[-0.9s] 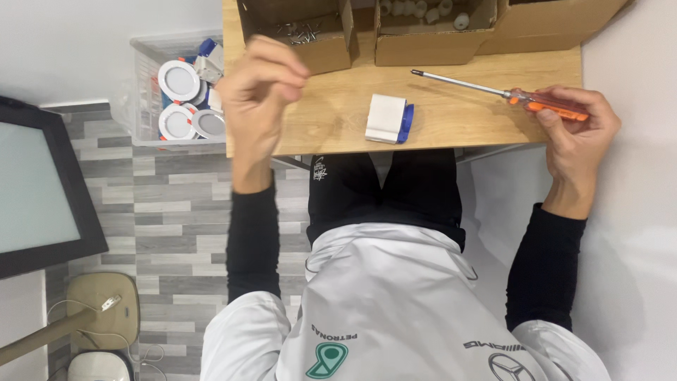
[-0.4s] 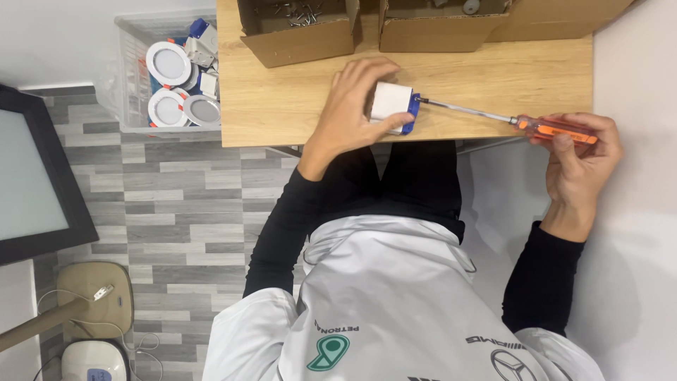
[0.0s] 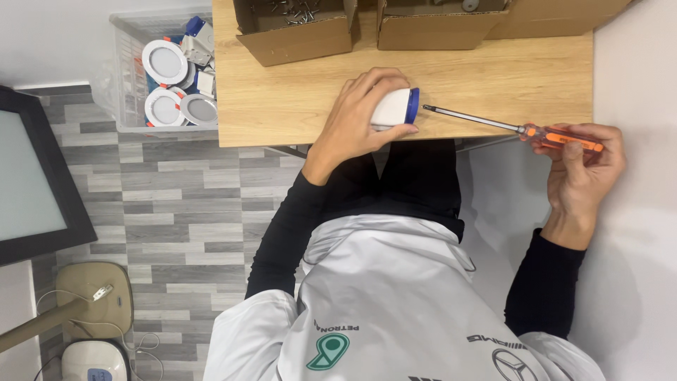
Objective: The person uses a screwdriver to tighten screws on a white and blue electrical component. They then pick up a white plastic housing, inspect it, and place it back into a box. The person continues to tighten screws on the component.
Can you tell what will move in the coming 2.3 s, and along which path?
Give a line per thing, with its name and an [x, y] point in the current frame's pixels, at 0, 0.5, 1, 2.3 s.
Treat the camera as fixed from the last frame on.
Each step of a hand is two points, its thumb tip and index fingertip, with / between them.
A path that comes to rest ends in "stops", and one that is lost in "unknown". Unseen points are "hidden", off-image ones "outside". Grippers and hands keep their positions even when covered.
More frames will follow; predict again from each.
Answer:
orange-handled screwdriver: [523, 130] [509, 140] [504, 140] [501, 142]
left hand: [417, 130]/[408, 89] [411, 125]/[407, 109] [408, 127]/[412, 112] [407, 127]/[415, 113]
right hand: [573, 142]/[577, 132] [560, 149]/[564, 141] [553, 146]/[554, 137] [532, 154]/[546, 144]

